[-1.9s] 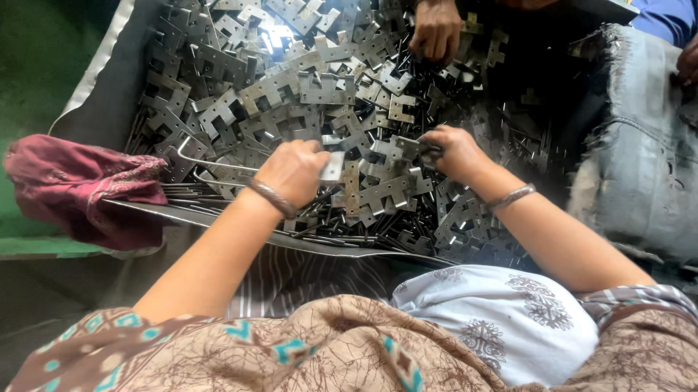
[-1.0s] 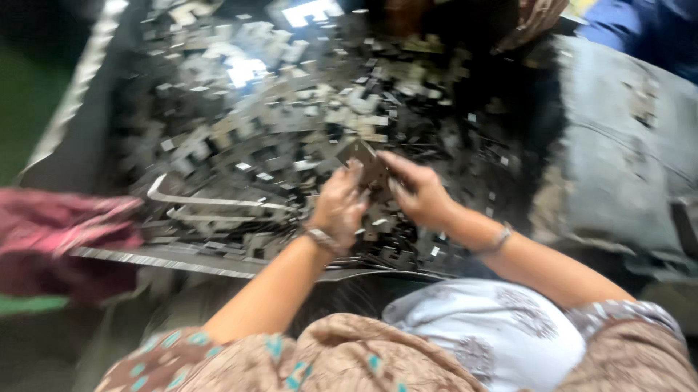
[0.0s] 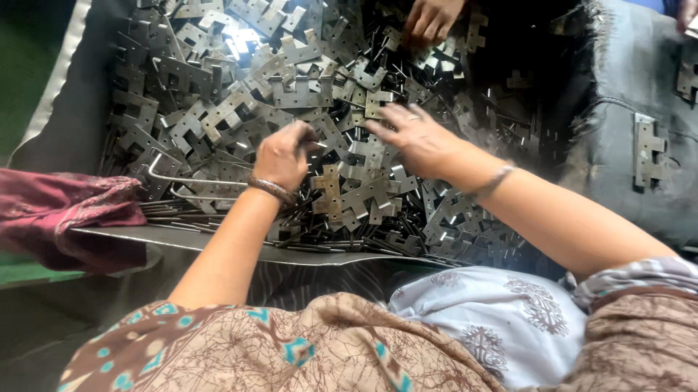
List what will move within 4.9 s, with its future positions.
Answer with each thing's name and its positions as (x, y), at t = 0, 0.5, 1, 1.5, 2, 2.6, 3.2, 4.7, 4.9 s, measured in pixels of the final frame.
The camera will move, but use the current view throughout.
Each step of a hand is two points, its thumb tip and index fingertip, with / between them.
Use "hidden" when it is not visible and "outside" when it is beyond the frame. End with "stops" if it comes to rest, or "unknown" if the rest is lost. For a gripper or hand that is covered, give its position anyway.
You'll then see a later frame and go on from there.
steel hinge leaf: (310, 142) (232, 131) (326, 160) (303, 148) (493, 86) (664, 132) (664, 132) hidden hidden
steel hinge leaf: hidden (385, 118) (387, 135) (392, 116) (495, 89) (671, 136) (671, 136) hidden hidden
steel hinge leaf: hidden hidden hidden hidden hidden hidden hidden (318, 172) (355, 178)
steel hinge leaf: hidden hidden hidden hidden hidden hidden (498, 111) (463, 146) (391, 157)
left hand: (302, 143)/(305, 135) (226, 86)/(241, 76) (316, 161)/(318, 158) (309, 121)/(324, 118) (357, 143)/(336, 112) (351, 151)/(329, 119) (340, 161)/(325, 133) (306, 136)/(324, 131) (357, 147)/(373, 147)
right hand: (412, 148)/(373, 121) (409, 128)/(375, 119) (419, 146)/(408, 134) (414, 135)/(406, 114) (516, 118)/(514, 90) (500, 137)/(507, 117) (512, 116)/(513, 84) (472, 161)/(469, 146) (407, 174)/(399, 163)

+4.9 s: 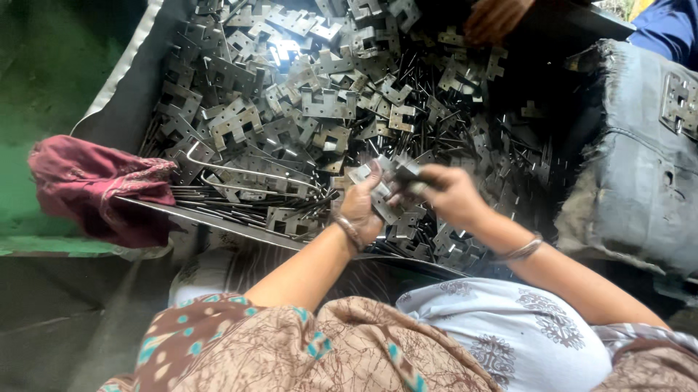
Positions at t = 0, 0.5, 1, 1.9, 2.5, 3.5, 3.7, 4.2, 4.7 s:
steel hinge leaf: (371, 191) (384, 186) (479, 162) (652, 170) (652, 170) hidden hidden hidden hidden
steel hinge leaf: (406, 174) (389, 185) (480, 165) (659, 175) (659, 175) hidden hidden hidden hidden
steel hinge leaf: hidden hidden hidden (337, 126) (370, 133) (403, 175) (435, 162) (657, 140) (654, 169)
steel hinge leaf: hidden hidden hidden (390, 195) (448, 171) (408, 176) (438, 161) (658, 142) (662, 172)
left hand: (370, 162)/(385, 164) (366, 152)/(394, 159) (376, 162)/(367, 139) (322, 138)/(325, 126) (378, 148)/(376, 131) (379, 147)/(404, 148) (437, 181)/(431, 166) (300, 172)/(301, 149) (324, 123)/(317, 105)
right hand: (415, 193)/(408, 181) (404, 203)/(387, 163) (485, 164)/(473, 150) (423, 221)/(403, 192) (472, 176)/(474, 163) (428, 197)/(422, 163) (459, 189)/(453, 160) (646, 178)/(667, 153) (426, 204)/(386, 188)

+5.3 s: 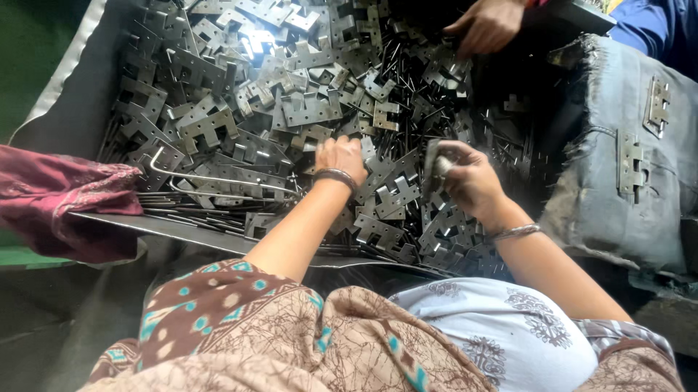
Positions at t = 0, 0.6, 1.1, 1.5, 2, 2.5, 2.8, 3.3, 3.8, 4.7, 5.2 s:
steel hinge leaf: (365, 150) (388, 173) (654, 132) (641, 169) (641, 169) (641, 169) (641, 169) hidden hidden hidden hidden
steel hinge leaf: (432, 169) (397, 174) (656, 134) (649, 171) (649, 171) (649, 171) (649, 171) hidden hidden hidden hidden
steel hinge leaf: hidden hidden hidden hidden (402, 73) (379, 135) (364, 142) (360, 146) (515, 120) (624, 158) (624, 158)
steel hinge leaf: hidden hidden hidden hidden hidden hidden (413, 174) (437, 132) (518, 123) (634, 162) (634, 162)
steel hinge leaf: hidden hidden hidden hidden hidden hidden hidden hidden hidden (342, 113) (328, 81)
left hand: (357, 158)/(353, 145) (368, 134)/(394, 148) (325, 142)/(325, 121) (342, 147)/(344, 136) (398, 89)/(400, 83) (376, 146)/(382, 128) (373, 146)/(375, 145) (363, 115)/(375, 119) (376, 136)/(361, 103) (329, 109)/(334, 107) (349, 104)/(320, 50)
right hand: (439, 175)/(434, 151) (400, 190)/(391, 150) (627, 163)/(661, 133) (448, 165)/(426, 140) (441, 177)/(417, 151) unknown

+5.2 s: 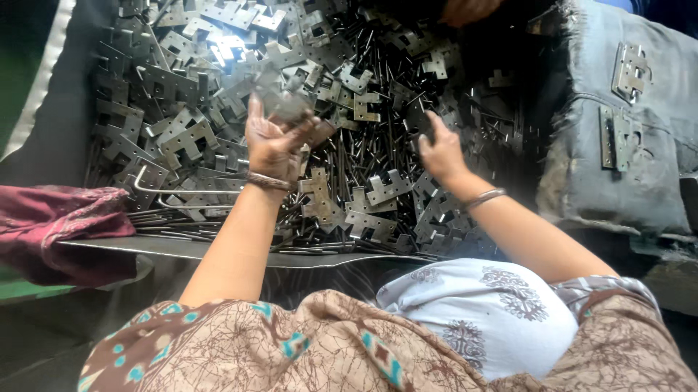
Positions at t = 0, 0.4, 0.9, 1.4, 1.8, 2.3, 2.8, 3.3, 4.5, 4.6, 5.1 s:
steel hinge leaf: (284, 103) (272, 148) (257, 183) (321, 173) (321, 164) (345, 153) hidden hidden hidden hidden hidden
steel hinge leaf: (420, 122) (400, 120) (382, 112) (333, 174) (330, 163) (352, 152) hidden hidden hidden hidden hidden
steel hinge leaf: hidden hidden hidden hidden hidden hidden hidden hidden (267, 117) (238, 132) (276, 163)
steel hinge leaf: hidden hidden hidden hidden hidden hidden hidden hidden (395, 182) (397, 182) (393, 157)
left hand: (307, 124)/(270, 73) (283, 144)/(271, 110) (256, 167)/(258, 150) (279, 147)/(329, 142) (293, 148)/(333, 149) (338, 159)/(355, 149) (252, 182)/(259, 157) (142, 112)/(147, 99) (234, 128)/(225, 126) (228, 145)/(222, 133) (271, 175)/(268, 166)
right hand: (420, 137)/(424, 108) (395, 140)/(406, 112) (381, 125)/(392, 107) (342, 189)/(332, 162) (352, 180)/(337, 160) (372, 171)/(358, 138) (631, 124)/(637, 112) (474, 113)/(469, 86) (405, 186)/(388, 160) (406, 174)/(392, 151) (402, 156)/(392, 144)

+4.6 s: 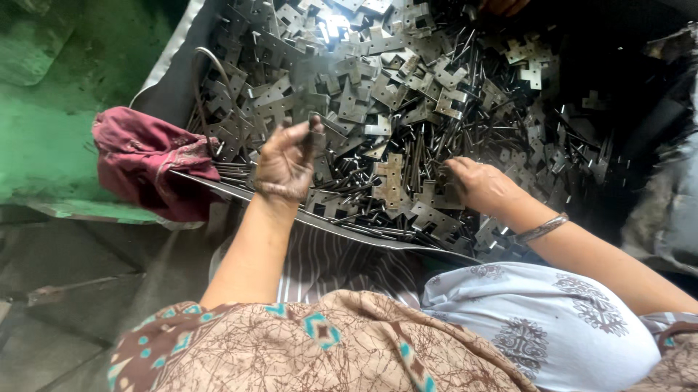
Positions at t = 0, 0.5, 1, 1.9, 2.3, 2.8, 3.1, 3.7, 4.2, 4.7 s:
steel hinge leaf: (314, 114) (332, 150) (352, 156) outside hidden hidden hidden hidden hidden hidden
steel hinge leaf: (447, 191) (449, 165) (441, 139) outside hidden hidden hidden hidden hidden hidden
steel hinge leaf: hidden hidden hidden hidden (323, 128) (301, 127) (337, 148) (326, 144) (434, 151) outside
steel hinge leaf: hidden hidden hidden hidden hidden (448, 202) (444, 188) (495, 154) (441, 152) outside
left hand: (303, 124)/(298, 112) (326, 161)/(323, 152) (351, 135)/(361, 128) (307, 188)/(303, 162) (332, 153)/(328, 143) (315, 149)/(283, 88) (344, 150)/(344, 137) (328, 110)/(332, 113) (439, 150)/(441, 157) (367, 161)/(372, 132)
right hand: (457, 185)/(448, 159) (458, 166)/(450, 153) (445, 142)/(441, 105) outside (453, 208)/(437, 169) (457, 211)/(446, 201) (470, 198)/(454, 177) (500, 127)/(496, 118) (460, 191)/(441, 146) outside

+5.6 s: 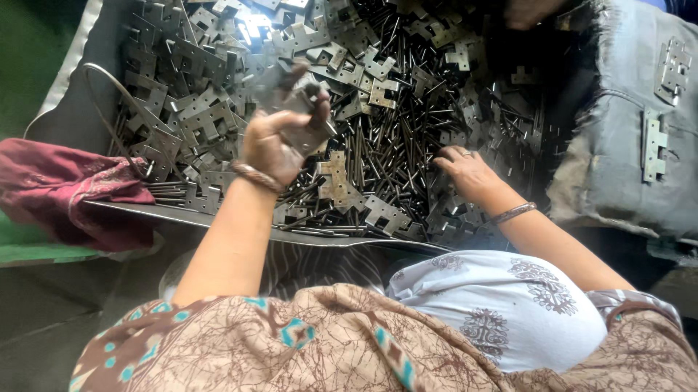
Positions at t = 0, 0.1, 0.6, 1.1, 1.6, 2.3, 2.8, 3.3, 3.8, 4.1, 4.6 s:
steel hinge leaf: (297, 109) (334, 109) (405, 171) (392, 144) (477, 133) (575, 143) (656, 151) (656, 151) (656, 151) (656, 151) hidden
steel hinge leaf: hidden hidden (472, 142) (399, 148) (486, 137) (583, 146) (662, 154) (662, 154) (662, 154) (662, 154) hidden
steel hinge leaf: hidden hidden hidden hidden hidden hidden (274, 87) (328, 166) (304, 124) (261, 134) (331, 168)
steel hinge leaf: hidden hidden hidden hidden hidden hidden hidden (413, 172) (432, 153) (432, 151) (339, 170)
left hand: (305, 115)/(302, 76) (355, 133)/(365, 122) (391, 171)/(396, 166) (412, 136)/(404, 133) (315, 139)/(315, 127) (313, 139)/(332, 117) (289, 110)/(283, 71) (311, 166)/(308, 162) (289, 126)/(291, 119) (254, 109)/(274, 108) (309, 138)/(344, 143)
right hand: (457, 188)/(437, 158) (458, 189)/(442, 162) (465, 146)/(466, 138) (423, 174)/(406, 143) (466, 146)/(459, 124) (598, 119)/(593, 97) (400, 209)/(364, 189) (420, 171)/(418, 161) (457, 141)/(460, 130) (439, 142)/(435, 127) (342, 193)/(321, 135)

